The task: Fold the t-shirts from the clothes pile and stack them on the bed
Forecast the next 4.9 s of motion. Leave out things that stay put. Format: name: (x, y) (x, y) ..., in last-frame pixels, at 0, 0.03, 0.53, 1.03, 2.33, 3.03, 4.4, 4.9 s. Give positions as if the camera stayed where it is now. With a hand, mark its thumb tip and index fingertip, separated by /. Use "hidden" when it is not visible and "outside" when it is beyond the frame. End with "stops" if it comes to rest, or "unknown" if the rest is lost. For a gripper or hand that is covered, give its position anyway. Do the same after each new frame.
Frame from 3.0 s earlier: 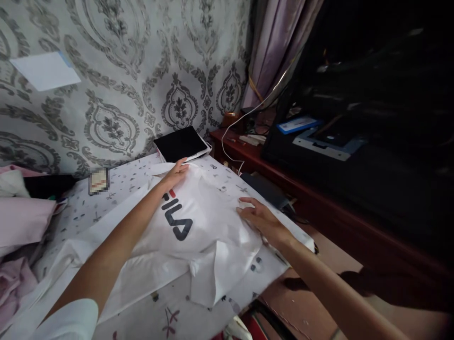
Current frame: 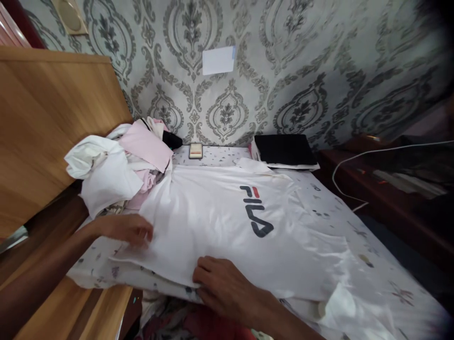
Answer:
white FILA t-shirt: (227, 231) (227, 231) (228, 229) (227, 225) (207, 226) (221, 227) (220, 223) (215, 233)
left hand: (147, 243)/(147, 244) (151, 230)/(150, 231) (164, 189)/(160, 189) (155, 184)/(159, 175) unknown
right hand: (202, 290)/(198, 290) (197, 293)/(192, 285) (150, 265)/(146, 262) (154, 266)/(155, 260) (312, 219)/(303, 206) (389, 319)/outside (290, 155)/(288, 153) (305, 203)/(305, 204)

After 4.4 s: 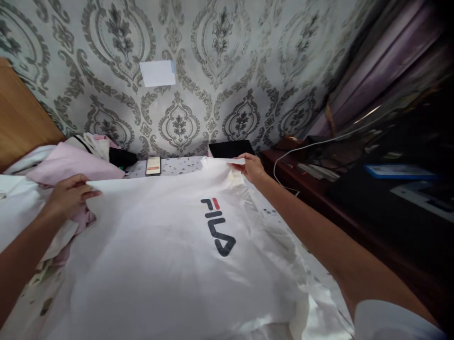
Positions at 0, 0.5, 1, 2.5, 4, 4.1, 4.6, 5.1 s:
white FILA t-shirt: (181, 250) (176, 265) (180, 259) (188, 249) (200, 246) (199, 248) (207, 254) (210, 249)
left hand: (94, 182)/(85, 184) (94, 226)/(92, 233) (121, 209)/(124, 206) (134, 205)/(131, 197) (253, 212)/(258, 215) (252, 214)/(256, 216) (234, 206)/(242, 204) (200, 204)/(207, 201)
right hand: (238, 162)/(235, 160) (255, 206)/(255, 207) (241, 187)/(244, 186) (307, 269)/(317, 274) (260, 179)/(262, 179) (263, 183)/(263, 182) (245, 198)/(241, 194) (243, 214)/(235, 210)

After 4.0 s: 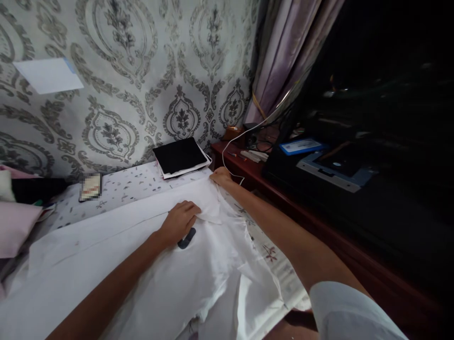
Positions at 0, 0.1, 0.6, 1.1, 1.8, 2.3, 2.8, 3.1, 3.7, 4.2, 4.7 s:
white FILA t-shirt: (149, 269) (148, 272) (150, 279) (154, 271) (146, 274) (136, 271) (143, 264) (151, 258) (145, 267) (153, 265) (138, 272)
left hand: (195, 214)/(202, 215) (195, 216)/(201, 216) (178, 212)/(187, 207) (137, 222)/(147, 216) (48, 270)/(60, 261) (50, 285)/(63, 265) (52, 251)/(60, 238) (27, 266)/(46, 253) (41, 243)/(56, 227) (67, 240)/(67, 227) (50, 257)/(55, 239)
right hand: (208, 174)/(211, 173) (211, 177)/(212, 176) (186, 202)/(185, 197) (187, 219)/(182, 215) (111, 253)/(101, 242) (60, 229)/(64, 237) (39, 253)/(50, 256) (50, 265)/(48, 258) (54, 258)/(50, 262) (169, 198)/(170, 188) (193, 228)/(196, 210)

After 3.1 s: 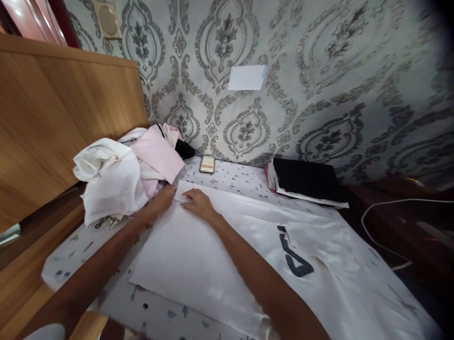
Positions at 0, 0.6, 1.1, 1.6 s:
white FILA t-shirt: (248, 255) (246, 259) (237, 258) (238, 257)
left hand: (172, 194)/(179, 192) (188, 187)/(193, 181) (190, 192)/(188, 183) (185, 198)/(186, 187)
right hand: (183, 202)/(182, 197) (189, 200)/(185, 201) (277, 213)/(276, 203) (324, 270)/(323, 251)

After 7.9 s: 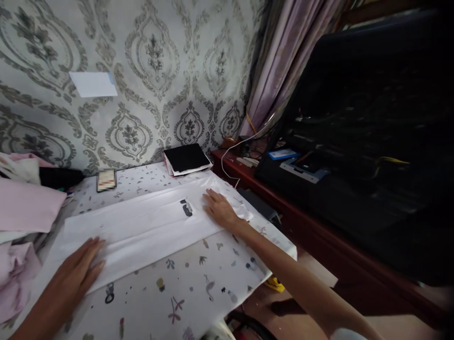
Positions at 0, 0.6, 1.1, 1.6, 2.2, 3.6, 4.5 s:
white FILA t-shirt: (152, 227) (156, 225) (159, 226) (165, 223) (166, 222) (170, 217) (191, 212)
left hand: (95, 265)/(101, 244) (92, 258)/(84, 259) (66, 256)/(57, 260) unknown
right hand: (208, 205)/(204, 196) (241, 212)/(242, 209) (243, 209)/(242, 206) (239, 210)/(239, 204) (202, 208)/(201, 198) (81, 278)/(77, 276) (186, 240)/(182, 233)

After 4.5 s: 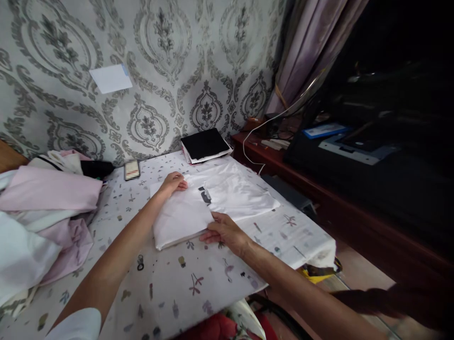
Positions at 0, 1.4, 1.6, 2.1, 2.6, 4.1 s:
left hand: (186, 177)/(184, 179) (182, 203)/(185, 196) (183, 239)/(185, 226) (164, 237)/(172, 229) (151, 210)/(156, 202) (161, 185)/(154, 185)
right hand: (204, 226)/(201, 220) (211, 207)/(206, 201) (185, 190)/(182, 185) (180, 189)/(181, 183) stops

